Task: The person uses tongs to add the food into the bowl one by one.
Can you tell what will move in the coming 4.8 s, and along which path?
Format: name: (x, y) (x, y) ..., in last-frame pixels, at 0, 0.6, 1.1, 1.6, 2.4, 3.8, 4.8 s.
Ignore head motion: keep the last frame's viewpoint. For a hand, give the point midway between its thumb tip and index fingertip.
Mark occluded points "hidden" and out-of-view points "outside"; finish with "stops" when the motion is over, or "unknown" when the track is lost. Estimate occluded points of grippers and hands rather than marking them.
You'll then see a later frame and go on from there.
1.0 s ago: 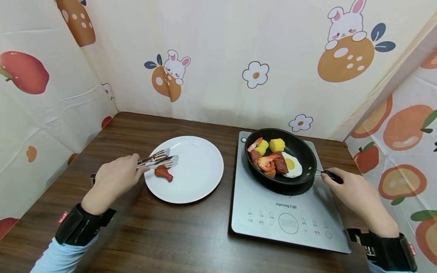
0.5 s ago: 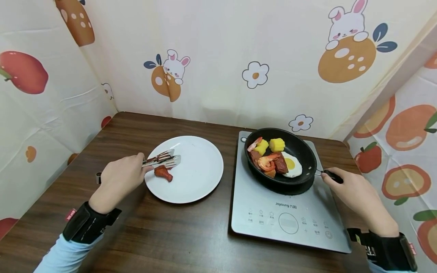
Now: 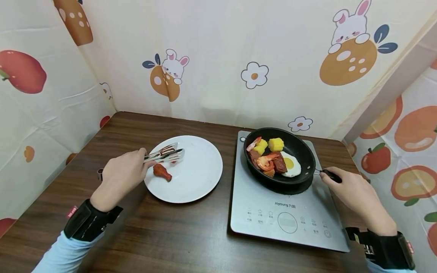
metal tongs: (147, 159) (170, 148) (204, 142) (240, 141) (247, 143) (211, 150) (126, 175)
small brown and white meat piece: (173, 160) (198, 148) hidden hidden hidden (269, 148) (269, 148)
left hand: (146, 165) (168, 154) (203, 147) (238, 146) (245, 148) (210, 157) (127, 178)

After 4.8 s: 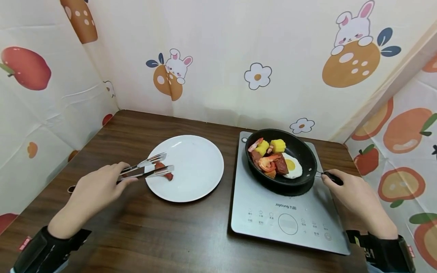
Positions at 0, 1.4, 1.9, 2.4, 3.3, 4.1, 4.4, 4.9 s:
metal tongs: (128, 174) (134, 164) (152, 153) (188, 143) (235, 143) (235, 144) (228, 142) (204, 145)
toy chicken drumstick: (163, 171) (173, 162) (192, 149) (226, 144) (264, 143) (265, 147) stops
left hand: (130, 177) (136, 169) (155, 156) (191, 147) (236, 147) (236, 146) (229, 145) (203, 150)

